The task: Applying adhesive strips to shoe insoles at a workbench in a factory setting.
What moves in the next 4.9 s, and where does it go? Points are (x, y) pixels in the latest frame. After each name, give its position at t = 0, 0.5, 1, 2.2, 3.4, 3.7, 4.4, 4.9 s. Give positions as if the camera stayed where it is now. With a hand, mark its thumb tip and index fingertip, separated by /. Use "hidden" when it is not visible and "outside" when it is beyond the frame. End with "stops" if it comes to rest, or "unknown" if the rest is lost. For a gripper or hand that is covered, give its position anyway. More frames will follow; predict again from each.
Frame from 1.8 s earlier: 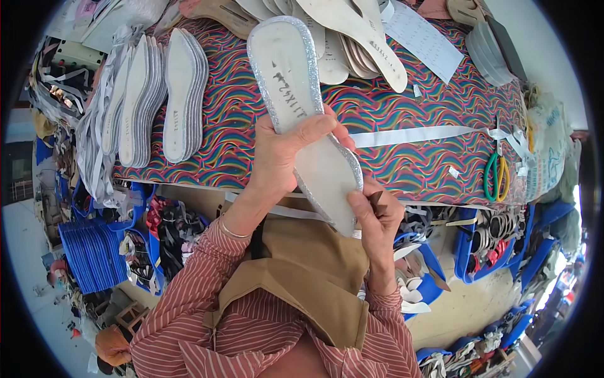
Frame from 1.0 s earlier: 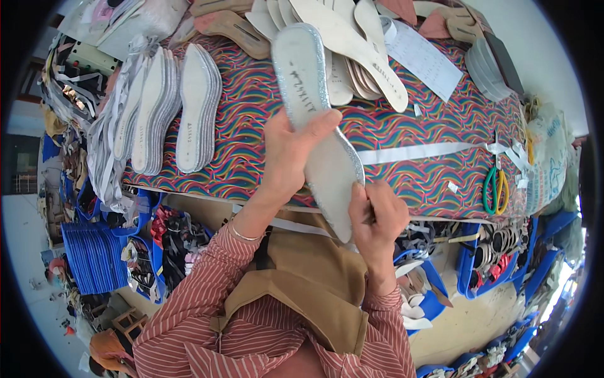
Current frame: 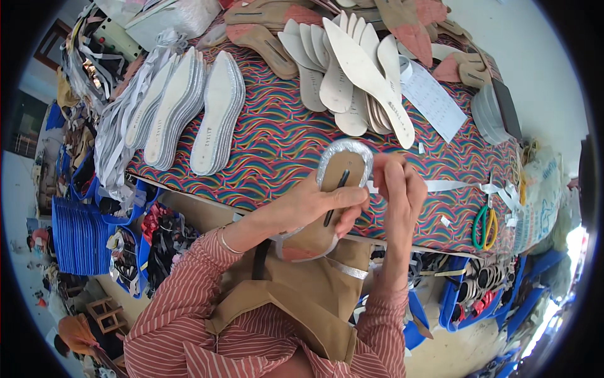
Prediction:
white insole with silver trim: (326, 203) (323, 212) (316, 210) (245, 113) stops
silver adhesive strip: (439, 185) (439, 185) (439, 185) (439, 185) (445, 193) (442, 191) (423, 195) (429, 190)
small dark thread snips: hidden hidden (431, 181) (482, 195) (430, 221) (426, 225) (442, 226) (452, 223)
left hand: (362, 190)/(359, 208) (349, 171)/(355, 204) (328, 167)/(353, 164) (348, 176)/(360, 172) (391, 206)/(396, 205) (387, 188)/(390, 188) (352, 181)/(368, 166) (384, 196)/(389, 194)
right hand: (382, 168)/(374, 170) (357, 177)/(363, 183) (419, 161)/(408, 163) (481, 199)/(485, 189) (426, 211)/(432, 196) (437, 210)/(438, 199) (439, 216)/(447, 202) (446, 215)/(452, 201)

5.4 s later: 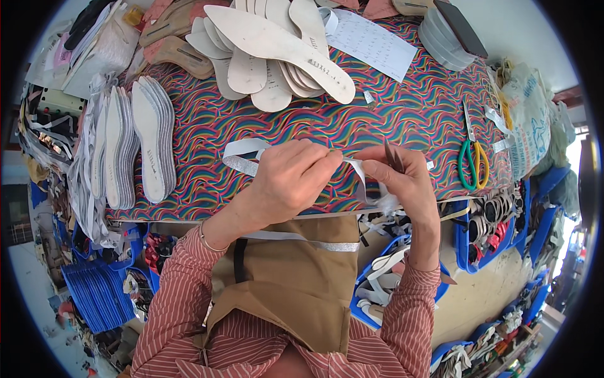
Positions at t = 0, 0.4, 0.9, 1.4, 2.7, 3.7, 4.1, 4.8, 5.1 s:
silver adhesive strip: (347, 162) (345, 170) (350, 183) (352, 186) (371, 167) (379, 194) (362, 171) (363, 169) (353, 158)
small dark thread snips: (394, 159) (386, 166) (399, 185) (408, 190) (431, 177) (462, 149) hidden hidden hidden
left hand: (328, 165)/(334, 159) (326, 171)/(336, 166) (330, 178)/(333, 175) (329, 170)/(331, 170) (360, 166)/(360, 174) (360, 202)/(360, 205) (351, 177)/(352, 177) (318, 171)/(318, 173) (293, 156)/(296, 153)
right hand: (366, 174)/(363, 165) (358, 179)/(355, 177) (368, 199)/(363, 187) (383, 206)/(380, 201) (408, 189)/(400, 159) (440, 138)/(442, 150) (432, 146)/(432, 152) (454, 187)/(450, 172) (492, 205)/(490, 197)

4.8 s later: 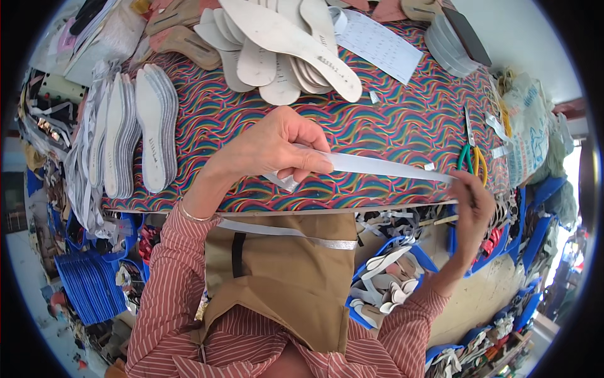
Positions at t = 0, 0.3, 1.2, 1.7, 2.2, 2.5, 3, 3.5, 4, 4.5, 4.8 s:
white pointed insole: (293, 42) (293, 42) (293, 42) (293, 42) (282, 43) (311, 50) (268, 156) (292, 183) (296, 186) (285, 157) (290, 150)
silver adhesive strip: (368, 166) (359, 155) (358, 177) (335, 178) (361, 139) (349, 145) (352, 175) (335, 182) (338, 183) (329, 154) (327, 163)
small dark thread snips: hidden hidden hidden (379, 191) (371, 77) (377, 95) (374, 123) (370, 152) (396, 142) (350, 181) (351, 184)
left hand: (326, 166)/(325, 168) (301, 150)/(303, 147) (303, 164)/(309, 159) (308, 160)/(312, 158) (304, 105)/(311, 85) (300, 111)/(307, 82) (274, 140)/(291, 127) (303, 176)/(308, 163) (308, 180)/(315, 168) (294, 150)/(300, 143) (291, 138)/(296, 127)
right hand: (454, 189)/(451, 174) (490, 209)/(488, 201) (479, 191)/(484, 179) (351, 188)/(348, 181) (355, 81)/(352, 83) (346, 99)/(344, 100) (369, 160)/(367, 147) (342, 147)/(337, 125) (358, 149)/(347, 128) (325, 168)/(321, 158) (320, 182)/(313, 167)

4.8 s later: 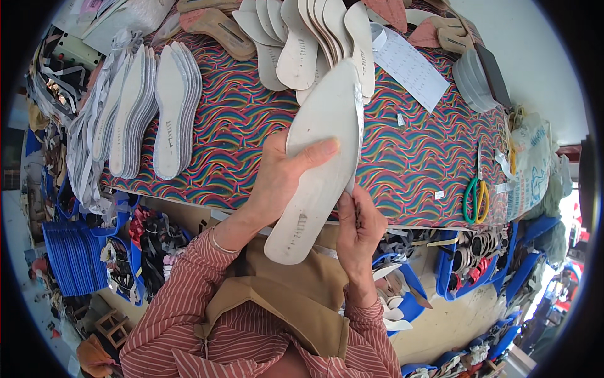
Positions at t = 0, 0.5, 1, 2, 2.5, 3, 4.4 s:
white pointed insole: (319, 161) (332, 146) (332, 118) (300, 102) (284, 123) (323, 189) (348, 201)
silver adhesive strip: (354, 180) (363, 173) (349, 204) (343, 195) (360, 194) (390, 192) (387, 209)
small dark thread snips: (374, 203) (374, 208) hidden hidden (373, 224) (414, 212) (447, 216)
left hand: (327, 150)/(330, 139) (348, 123)/(355, 114) (349, 148)/(365, 152) (338, 129)/(346, 116) (347, 165)/(356, 152) (321, 246)/(326, 241) (336, 221)/(340, 218)
right hand: (344, 197)/(340, 181) (352, 192)/(346, 182) (356, 202)/(343, 201) (345, 222)/(342, 207) (353, 209)/(350, 198) (383, 211)/(383, 200) (411, 216)/(417, 206)

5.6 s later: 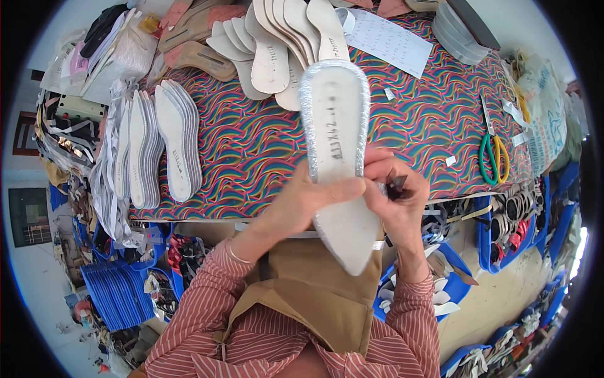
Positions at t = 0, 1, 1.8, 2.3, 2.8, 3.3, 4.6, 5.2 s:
white pointed insole: (340, 165) (291, 153) (280, 127) (271, 125) (281, 136) (272, 143) stops
silver adhesive strip: (363, 161) (374, 225) (386, 200) (397, 183) (395, 138) (385, 132) (383, 141) (378, 139)
small dark thread snips: (395, 187) (413, 216) (407, 203) (459, 201) (370, 200) (368, 198) (361, 188) (361, 188)
left hand: (354, 169)/(376, 151) (311, 141)/(320, 127) (325, 168)/(350, 118) (288, 136)/(314, 97) (295, 141)/(306, 109) (289, 153)/(301, 117) (297, 155)/(306, 120) (297, 157)/(304, 121)
right hand: (356, 195)/(355, 188) (376, 216)/(377, 209) (379, 203)/(380, 189) (435, 208)/(430, 204) (378, 197)/(362, 191) (380, 179)/(357, 181) (371, 184)/(356, 177) (367, 182)/(352, 181)

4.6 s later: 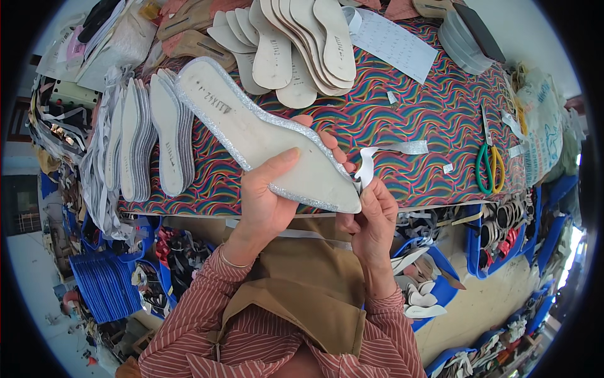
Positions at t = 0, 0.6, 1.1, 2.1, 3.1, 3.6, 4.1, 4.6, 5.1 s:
white pointed insole: (271, 145) (267, 144) (267, 138) (318, 149) (291, 137) (320, 177) (324, 177) (323, 182) (313, 189)
small dark thread snips: (359, 192) (358, 193) (386, 181) (374, 180) (363, 226) (377, 192) (395, 141) (399, 115) (387, 123)
left hand: (296, 156)/(306, 120) (296, 159)/(304, 121) (303, 163)/(314, 121) (324, 202)/(356, 144) (301, 124)/(307, 112) (340, 196)/(339, 177) (343, 200)/(341, 179) (324, 148)/(372, 169) (310, 143)/(361, 171)
right hand: (369, 188)/(354, 180) (365, 186)/(349, 185) (368, 180)/(360, 186) (348, 173)/(357, 194) (343, 220)/(342, 219) (379, 118)/(372, 130) (361, 129)/(362, 139) (374, 111)/(367, 120) (357, 118)/(354, 127)

